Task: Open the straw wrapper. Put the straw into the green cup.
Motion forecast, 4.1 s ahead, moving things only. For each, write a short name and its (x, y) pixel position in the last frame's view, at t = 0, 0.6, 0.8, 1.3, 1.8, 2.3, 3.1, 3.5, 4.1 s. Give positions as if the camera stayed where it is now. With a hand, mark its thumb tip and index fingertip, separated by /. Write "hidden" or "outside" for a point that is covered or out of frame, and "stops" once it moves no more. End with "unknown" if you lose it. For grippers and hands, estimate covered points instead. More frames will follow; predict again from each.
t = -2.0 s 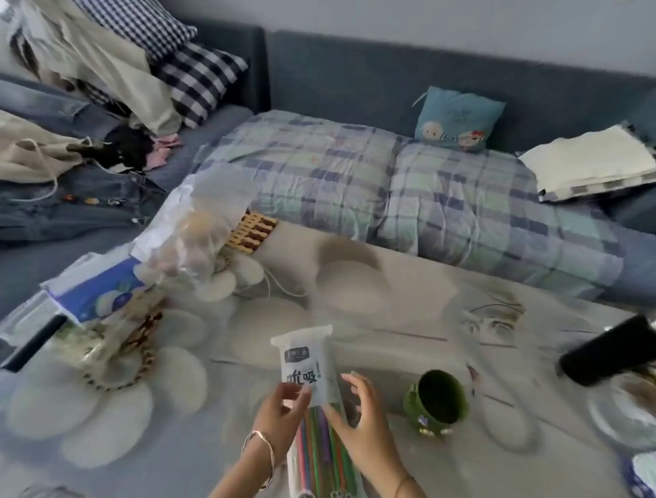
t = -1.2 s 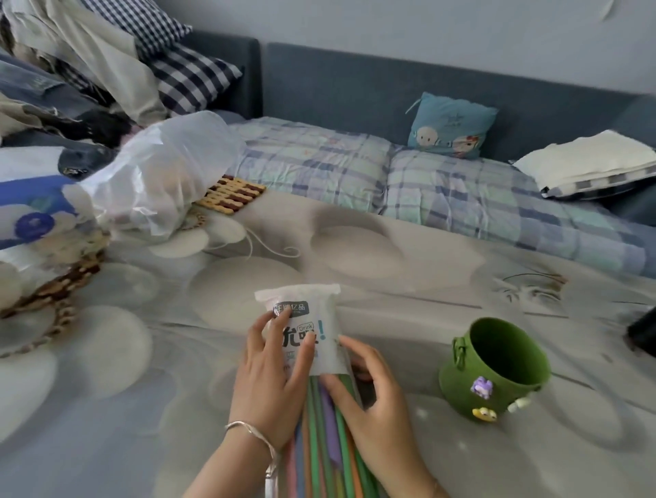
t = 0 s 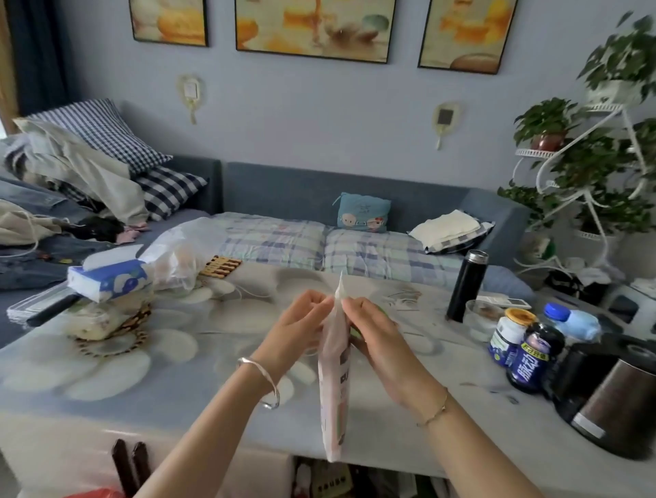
plastic straw packet: (334, 370) (332, 361) (326, 359) (329, 360) (330, 357) (335, 300) (256, 275) (295, 237) (255, 315)
left hand: (336, 300)/(339, 312) (333, 288)/(334, 307) (334, 282)/(331, 307) (334, 290)/(327, 316) (329, 293)/(328, 316) (318, 271)/(333, 307) (330, 282)/(322, 287) (357, 298)/(344, 278) (294, 288)/(308, 292)
right hand: (341, 301)/(329, 316) (341, 294)/(327, 305) (327, 301)/(332, 315) (331, 304)/(320, 301) (331, 299)/(326, 309) (337, 264)/(338, 277) (374, 291)/(351, 292) (356, 296)/(338, 290) (354, 289)/(350, 300)

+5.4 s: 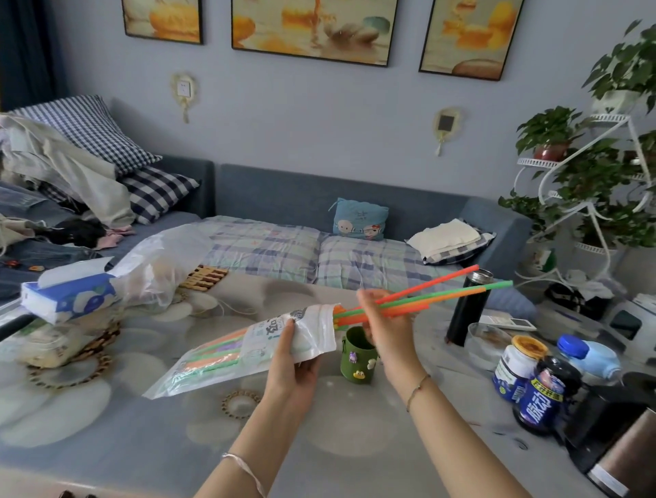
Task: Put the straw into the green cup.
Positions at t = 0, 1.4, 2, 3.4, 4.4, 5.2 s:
plastic straw packet: (246, 350) (247, 339) (243, 337) (242, 349) (236, 350) (240, 346)
small bunch of orange and green straws: (410, 300) (389, 301) (389, 312) (389, 312) (389, 312) hidden
bunch of pink, orange and green straws: hidden hidden hidden (371, 327) (408, 293) (406, 290)
left hand: (299, 319)/(305, 320) (297, 323)/(299, 325) (305, 326)/(297, 322) (292, 321)/(292, 323) (283, 316)/(284, 320) (284, 319)/(282, 324)
right hand: (362, 289)/(361, 303) (366, 332)/(361, 329) (355, 324)/(345, 330) (357, 311)/(351, 328) (395, 278)/(383, 293) (393, 289)/(399, 311)

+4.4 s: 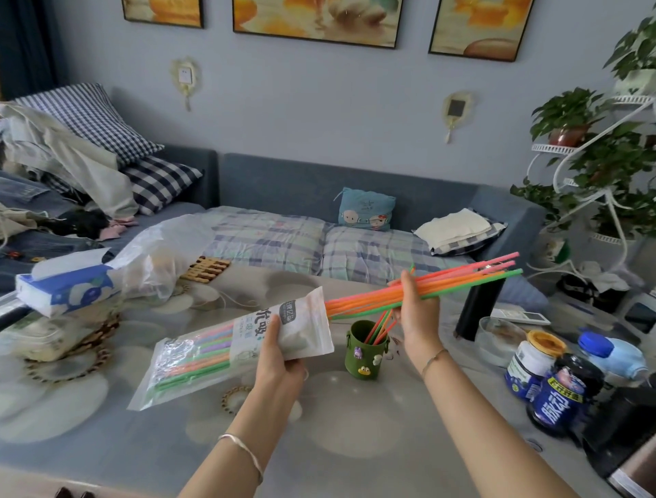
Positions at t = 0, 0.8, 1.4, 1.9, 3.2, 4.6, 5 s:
plastic straw packet: (234, 346) (239, 341) (238, 338) (245, 336) (205, 330) (212, 346) (227, 344)
bunch of pink, orange and green straws: (418, 287) (415, 283) (393, 303) stops
bunch of pink, yellow and blue straws: hidden hidden hidden hidden (359, 324) (435, 268) (428, 268)
left hand: (283, 311)/(285, 315) (285, 314)/(283, 318) (285, 314)/(281, 316) (294, 316)/(293, 319) (270, 309)/(268, 309) (267, 319)/(263, 326) (280, 323)/(275, 327)
right hand: (403, 270)/(391, 287) (401, 282)/(407, 305) (376, 294)/(411, 270) (381, 303)/(391, 298) (383, 301)/(384, 316) (426, 256)/(426, 265) (414, 262)/(413, 277)

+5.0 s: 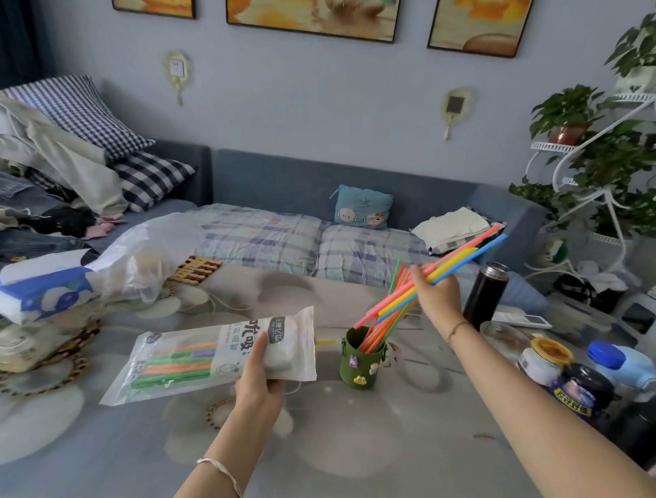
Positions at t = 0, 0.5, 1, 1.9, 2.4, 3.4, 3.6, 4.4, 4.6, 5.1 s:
plastic straw packet: (212, 355) (216, 343) (224, 343) (234, 291) (209, 370) (241, 331) (262, 323) (251, 336) (260, 340) (209, 345)
bunch of pink, yellow and blue straws: (430, 275) (382, 298) (377, 305) (390, 316) (390, 316) hidden hidden hidden hidden hidden
bunch of yellow, green, orange and pink straws: hidden hidden hidden hidden (363, 334) (399, 300) (410, 296) (451, 267) (437, 271) (455, 263)
left hand: (270, 332)/(265, 335) (269, 325)/(267, 320) (278, 326)/(278, 324) (321, 335)/(307, 323) (268, 336)/(271, 341) (292, 310)/(296, 318) (309, 305)/(310, 310) (296, 319)/(292, 325) (303, 324)/(297, 329) (264, 324)/(255, 334)
right hand: (414, 266)/(412, 282) (360, 297)/(381, 308) (383, 287)/(400, 280) (354, 343)/(336, 333) (394, 306)/(394, 315) (407, 271)/(399, 286) (374, 281)/(365, 289) (464, 242)/(452, 260) (433, 248)/(427, 268) (446, 243)/(432, 266)

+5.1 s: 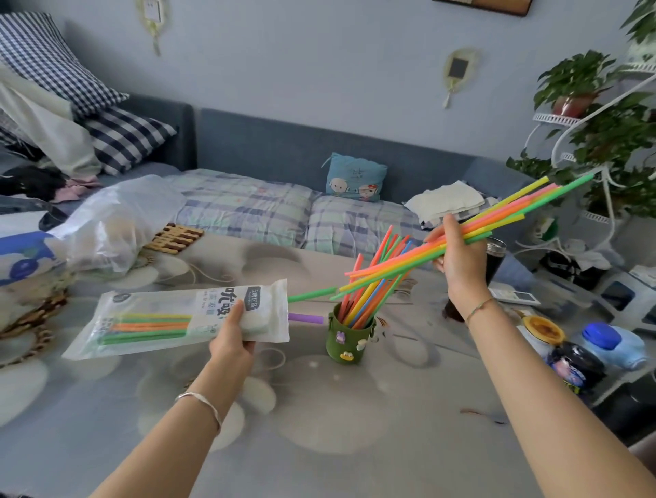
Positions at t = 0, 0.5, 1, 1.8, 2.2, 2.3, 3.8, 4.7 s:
plastic straw packet: (184, 319) (164, 343) (186, 322) (187, 321) (191, 322) (192, 321) (203, 320) (202, 331)
bunch of yellow, green, orange and pink straws: (456, 236) (367, 340) (416, 255) (379, 279) (376, 277) (370, 274) (357, 276) (357, 276)
pair of purple and green straws: (308, 308) (298, 334) (318, 314) (315, 310) (319, 310) (319, 309) (327, 331) (397, 275)
left hand: (245, 298)/(237, 307) (234, 319)/(219, 334) (249, 300)/(242, 306) (250, 302)/(242, 308) (253, 304)/(245, 309) (252, 304)/(245, 308) (267, 300)/(260, 307) (266, 307)/(259, 316)
right hand: (446, 214)/(430, 239) (339, 351)/(345, 375) (395, 244)/(404, 269) (364, 259)/(386, 266) (356, 263)/(403, 255) (346, 276)/(368, 266) (331, 295)/(327, 306) (394, 247)/(395, 275)

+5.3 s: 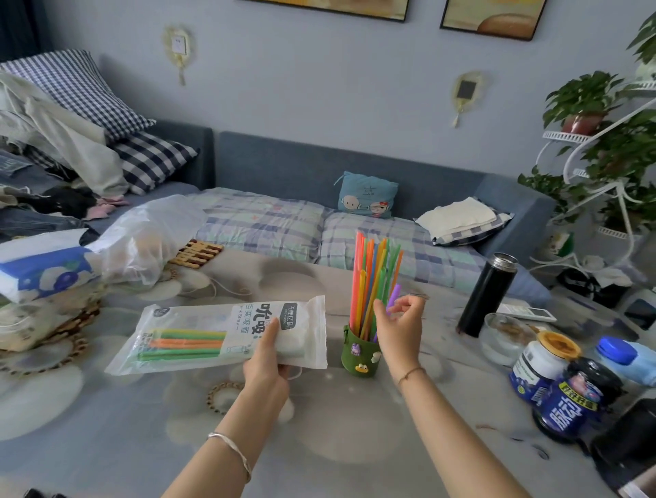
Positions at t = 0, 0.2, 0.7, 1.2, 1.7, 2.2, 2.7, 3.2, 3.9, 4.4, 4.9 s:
plastic straw packet: (220, 335) (219, 323) (237, 268) (190, 314) (220, 336) (255, 334) (228, 346) (220, 339) (221, 339) (242, 272) (264, 243)
pair of purple and green straws: (387, 308) (396, 324) stops
pair of purple and yellow straws: hidden hidden hidden (347, 335) (361, 316) (387, 292) (447, 261) (381, 294) stops
left hand: (284, 319)/(277, 326) (285, 312)/(275, 322) (317, 308)/(304, 299) (267, 300)/(251, 311) (284, 312)/(278, 328) (305, 312)/(299, 320) (284, 317)/(276, 331) (280, 314)/(274, 323) (279, 317)/(275, 326) (308, 299)/(298, 297) (339, 306)/(327, 292)
right hand: (379, 299)/(395, 303) (362, 309)/(346, 311) (345, 318)/(322, 311) (370, 314)/(362, 329) (361, 303)/(361, 312) (381, 280)/(380, 298) (464, 231)/(442, 260) (380, 263)/(394, 268) (368, 265)/(374, 237) (375, 331)/(349, 325) (359, 332)/(343, 325)

